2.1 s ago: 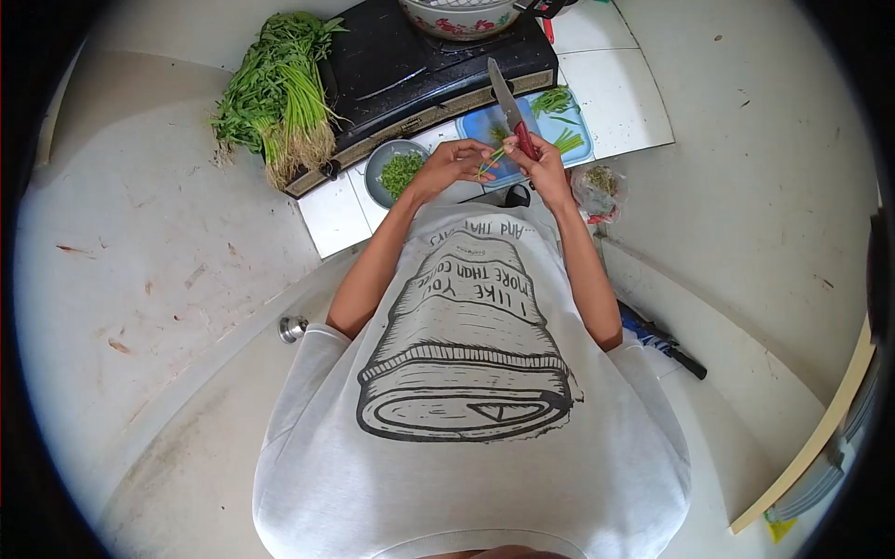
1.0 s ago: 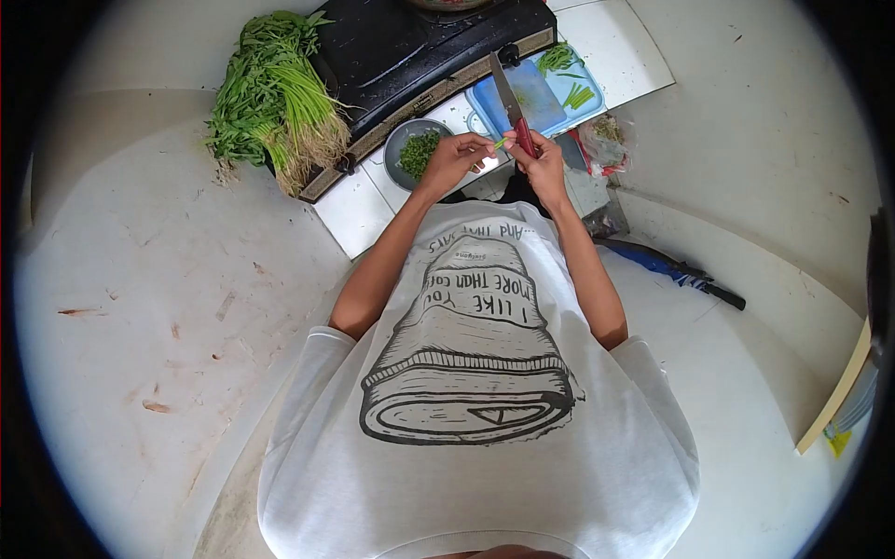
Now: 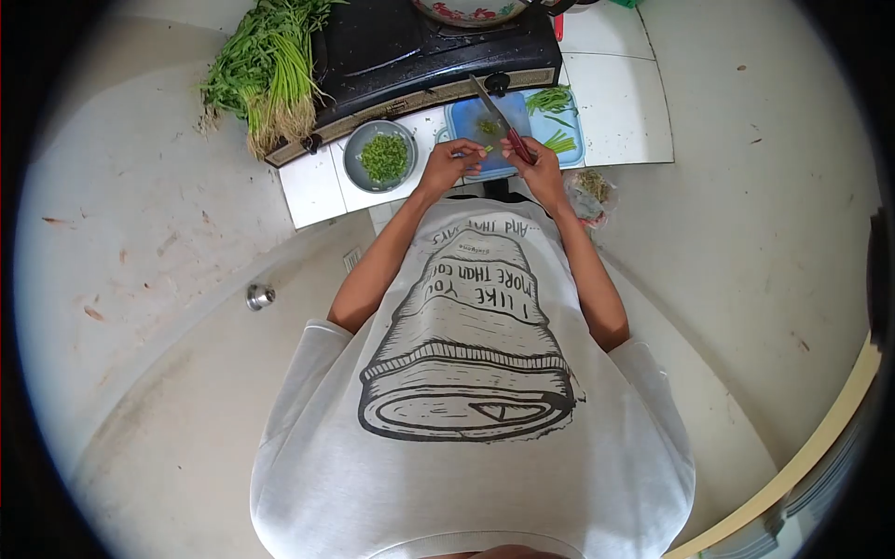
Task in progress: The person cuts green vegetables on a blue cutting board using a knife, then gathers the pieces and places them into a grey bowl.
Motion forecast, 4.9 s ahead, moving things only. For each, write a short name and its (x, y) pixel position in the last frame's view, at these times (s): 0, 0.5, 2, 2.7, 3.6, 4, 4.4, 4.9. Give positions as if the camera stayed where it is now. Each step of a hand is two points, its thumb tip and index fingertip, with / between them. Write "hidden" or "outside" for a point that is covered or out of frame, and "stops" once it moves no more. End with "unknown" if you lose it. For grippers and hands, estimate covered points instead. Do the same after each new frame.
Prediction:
red-handled kitchen knife: (502, 120) (510, 153) (501, 161) (491, 156) (492, 157) (487, 153) (486, 154) (495, 156)
right hand: (505, 153)/(505, 144) (524, 173)/(532, 171) (511, 179)/(523, 178) (502, 175)/(515, 176) stops

